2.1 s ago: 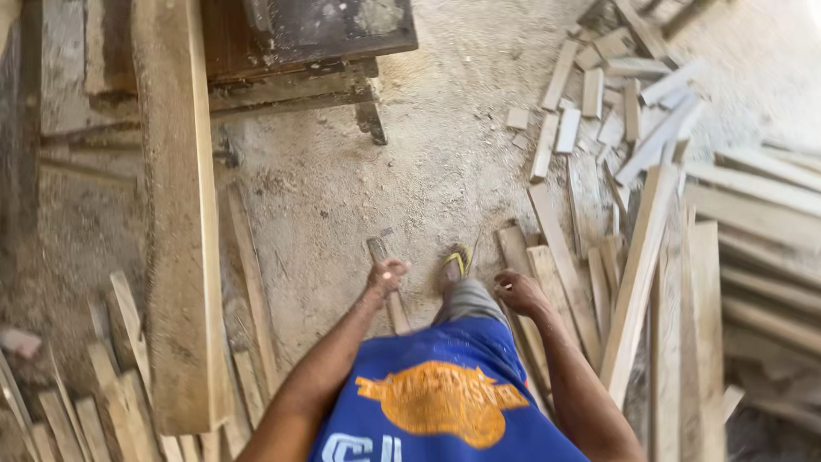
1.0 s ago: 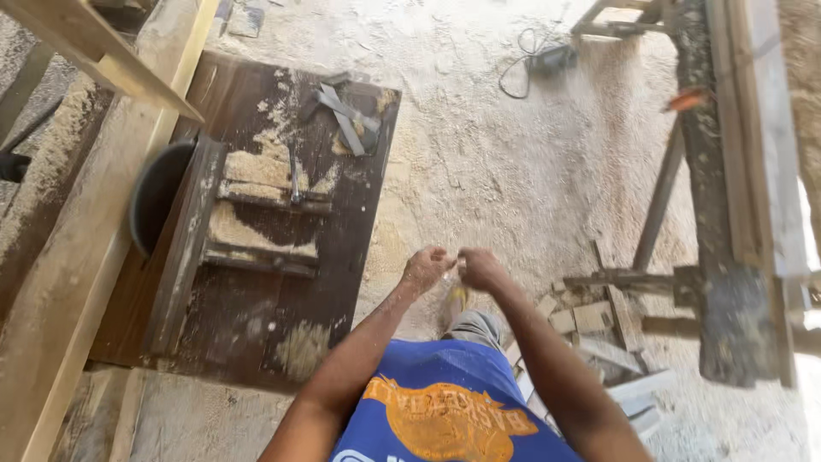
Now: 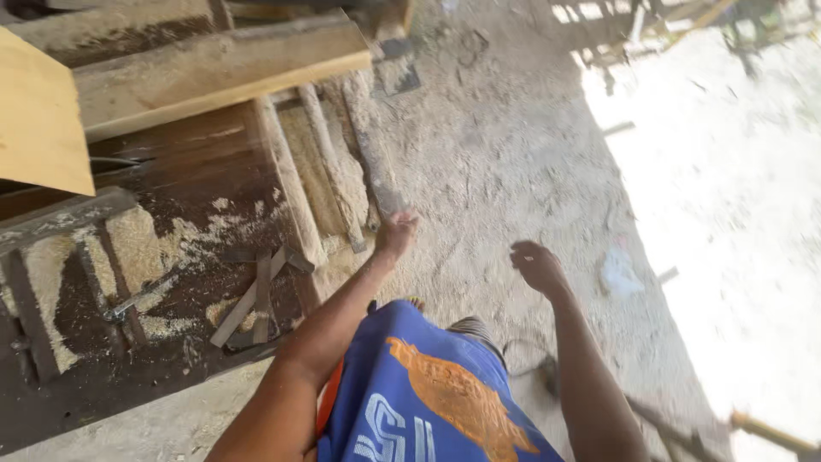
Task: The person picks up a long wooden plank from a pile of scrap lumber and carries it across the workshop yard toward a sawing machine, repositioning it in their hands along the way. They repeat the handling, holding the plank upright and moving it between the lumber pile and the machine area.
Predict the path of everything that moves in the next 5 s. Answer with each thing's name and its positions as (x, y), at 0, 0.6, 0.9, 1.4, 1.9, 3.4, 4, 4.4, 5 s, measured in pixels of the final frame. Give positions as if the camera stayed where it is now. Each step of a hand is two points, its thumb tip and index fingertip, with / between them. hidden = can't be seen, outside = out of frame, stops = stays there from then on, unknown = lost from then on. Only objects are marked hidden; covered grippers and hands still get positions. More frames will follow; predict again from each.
long wooden plank with bark edge: (205, 80) (205, 80) (205, 80) (200, 89) (307, 70) (583, 39) (703, 12) outside (708, 3)
left hand: (420, 218)/(414, 222) (368, 127)/(370, 143) (314, 77)/(331, 101) (305, 55)/(312, 93) (397, 60)/(402, 89) (678, 27)/(665, 24) (735, 22)/(732, 13) outside (735, 8)/(722, 28)
right hand: (511, 255)/(512, 247) (426, 79)/(431, 87) (317, 37)/(323, 31) (308, 50)/(306, 57) (409, 51)/(413, 60) (669, 3)/(664, 30) outside/(749, 12) outside outside

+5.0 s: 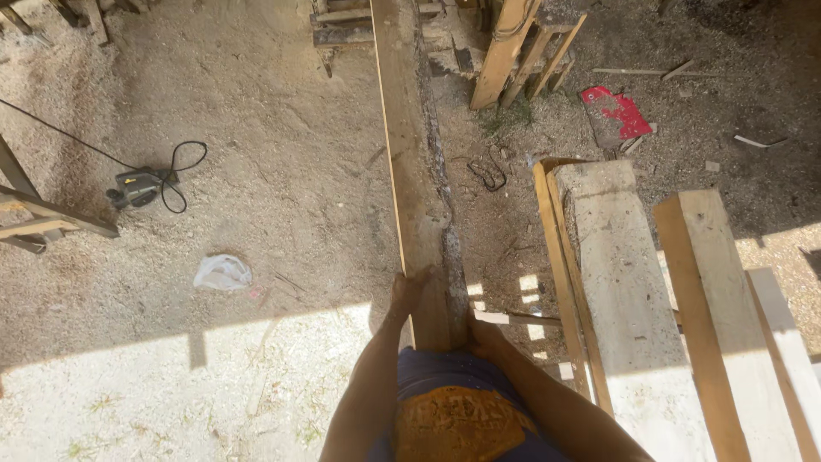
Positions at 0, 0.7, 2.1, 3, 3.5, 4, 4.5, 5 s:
long wooden plank with bark edge: (418, 169) (419, 177) (407, 155) (403, 149) (412, 141) (414, 145) (413, 130) (414, 130)
left hand: (434, 268)/(415, 254) (440, 263)/(434, 245) (425, 253)/(437, 239) (428, 248)/(437, 237) (431, 242)/(407, 227) (429, 270)/(417, 281) (429, 261)/(420, 272) (429, 254)/(424, 265)
right hand: (466, 303)/(446, 311) (467, 292)/(449, 309) (453, 273)/(434, 285) (454, 273)/(435, 291) (458, 258)/(445, 286) (460, 256)/(444, 273) (460, 243)/(446, 269) (461, 240)/(446, 259)

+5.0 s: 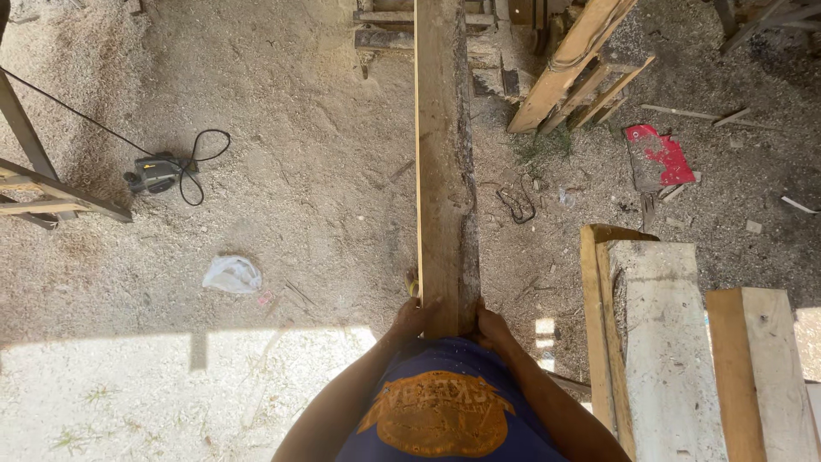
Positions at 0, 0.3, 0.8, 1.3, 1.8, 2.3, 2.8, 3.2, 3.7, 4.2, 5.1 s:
long wooden plank with bark edge: (445, 164) (444, 158) (447, 146) (446, 142) (447, 129) (448, 130) (451, 172) (450, 156) (449, 126) (449, 127) (449, 107)
left hand: (441, 299)/(433, 305) (439, 291)/(431, 300) (441, 282)/(432, 291) (439, 275)/(429, 285) (442, 256)/(429, 262) (444, 260)/(413, 258) (447, 356)/(451, 315) (450, 311)/(440, 292) (450, 264)/(436, 254) (445, 255)/(430, 259) (443, 227)/(431, 239)
right hand: (477, 290)/(458, 306) (478, 283)/(456, 297) (484, 274)/(463, 291) (481, 270)/(463, 285) (483, 257)/(463, 276) (484, 249)/(459, 266) (489, 304)/(464, 315) (483, 277)/(462, 290) (484, 243)/(464, 263) (482, 238)/(465, 255) (482, 216)/(464, 239)

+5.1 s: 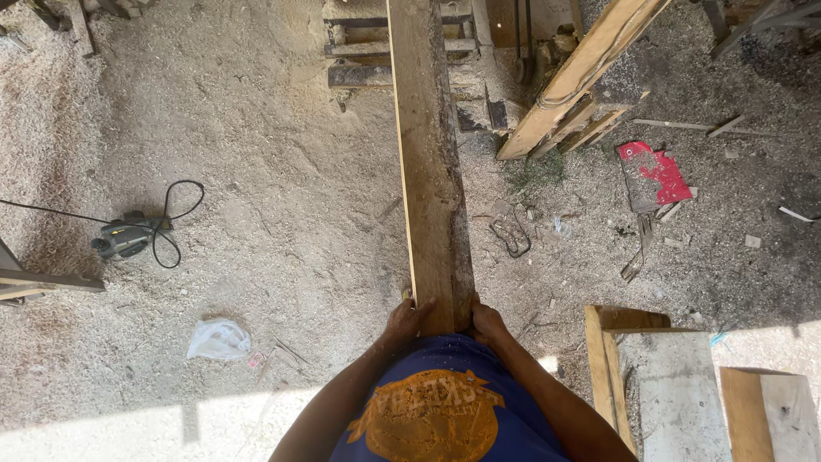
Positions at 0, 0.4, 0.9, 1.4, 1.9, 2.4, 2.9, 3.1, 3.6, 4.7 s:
long wooden plank with bark edge: (430, 167) (428, 150) (428, 138) (426, 129) (425, 114) (423, 104) (422, 96) (423, 99) (424, 99) (422, 70)
left hand: (432, 300)/(421, 306) (430, 283)/(422, 294) (428, 269)/(421, 284) (426, 261)/(419, 278) (425, 246)/(418, 263) (425, 229)/(417, 249) (425, 216)/(416, 234) (425, 214)/(418, 234) (421, 209)/(419, 241) (417, 186)/(421, 219)
right hand: (473, 285)/(456, 306) (468, 272)/(451, 285) (468, 255)/(451, 277) (467, 248)/(453, 272) (465, 231)/(450, 255) (462, 217)/(449, 242) (457, 207)/(444, 218) (458, 202)/(444, 220) (455, 208)/(441, 221) (459, 183)/(447, 212)

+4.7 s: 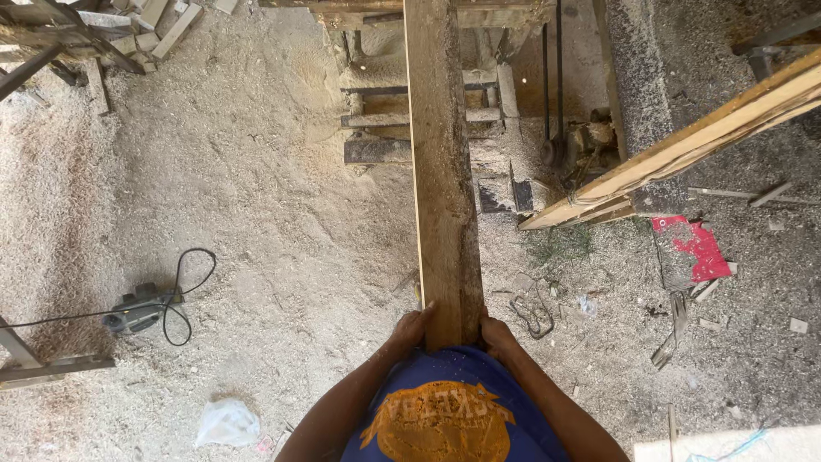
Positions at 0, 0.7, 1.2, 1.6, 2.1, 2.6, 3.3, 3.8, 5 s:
long wooden plank with bark edge: (443, 172) (442, 164) (442, 158) (443, 155) (441, 152) (441, 149) (441, 133) (439, 111) (435, 93)
left hand: (434, 299)/(438, 328) (432, 289)/(434, 315) (432, 284)/(432, 306) (433, 277)/(433, 300) (433, 273)/(434, 296) (432, 266)/(436, 290) (433, 251)/(435, 277) (432, 234)/(434, 261) (426, 204)/(428, 233)
right hand: (479, 299)/(465, 324) (479, 286)/(469, 312) (478, 278)/(468, 301) (477, 280)/(471, 298) (476, 275)/(468, 294) (477, 261)/(460, 286) (474, 245)/(461, 272) (472, 230)/(464, 261) (468, 196)/(455, 227)

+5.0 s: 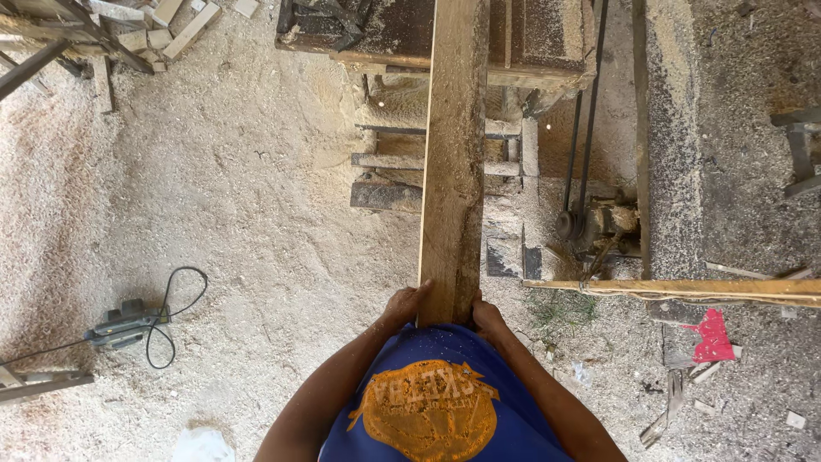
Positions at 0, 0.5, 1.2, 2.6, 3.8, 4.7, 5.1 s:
long wooden plank with bark edge: (454, 162) (456, 169) (456, 159) (458, 112) (460, 86) (461, 67) (464, 64)
left hand: (430, 279)/(428, 304) (435, 277)/(431, 299) (430, 275)/(429, 296) (434, 222)/(432, 245) (437, 195)/(436, 223) (441, 167)/(436, 196) (443, 155)/(439, 186)
right hand: (475, 278)/(457, 304) (469, 284)/(453, 294) (473, 277)/(455, 293) (472, 230)/(465, 255) (477, 203)/(467, 230) (480, 165)/(464, 203) (481, 154)/(475, 191)

